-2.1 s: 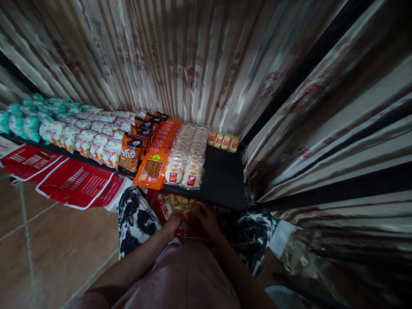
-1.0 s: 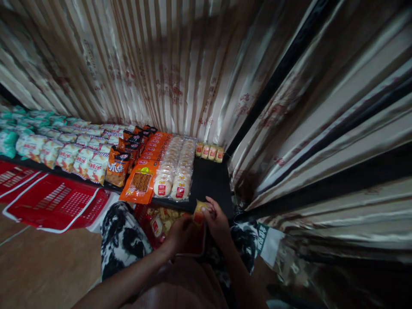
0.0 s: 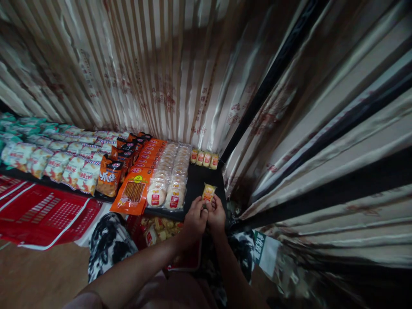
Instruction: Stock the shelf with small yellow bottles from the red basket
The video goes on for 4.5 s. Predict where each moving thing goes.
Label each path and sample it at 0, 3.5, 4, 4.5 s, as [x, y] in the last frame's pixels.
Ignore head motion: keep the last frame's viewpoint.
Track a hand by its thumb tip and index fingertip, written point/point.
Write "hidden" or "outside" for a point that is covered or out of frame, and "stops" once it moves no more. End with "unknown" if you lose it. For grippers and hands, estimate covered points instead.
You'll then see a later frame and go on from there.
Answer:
small yellow packet with red label: [208, 194] [193, 160] stops

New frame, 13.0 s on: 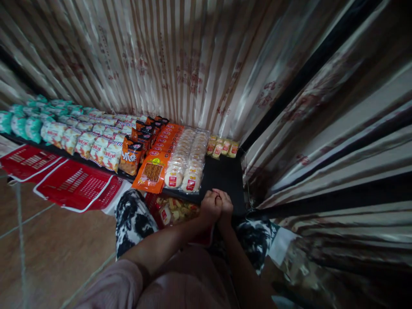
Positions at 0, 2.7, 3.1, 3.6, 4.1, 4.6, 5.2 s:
small yellow packet with red label: hidden hidden hidden hidden [194, 215] [209, 212] [221, 197]
left hand: [217, 199]/[222, 198] [186, 224]/[189, 225] unknown

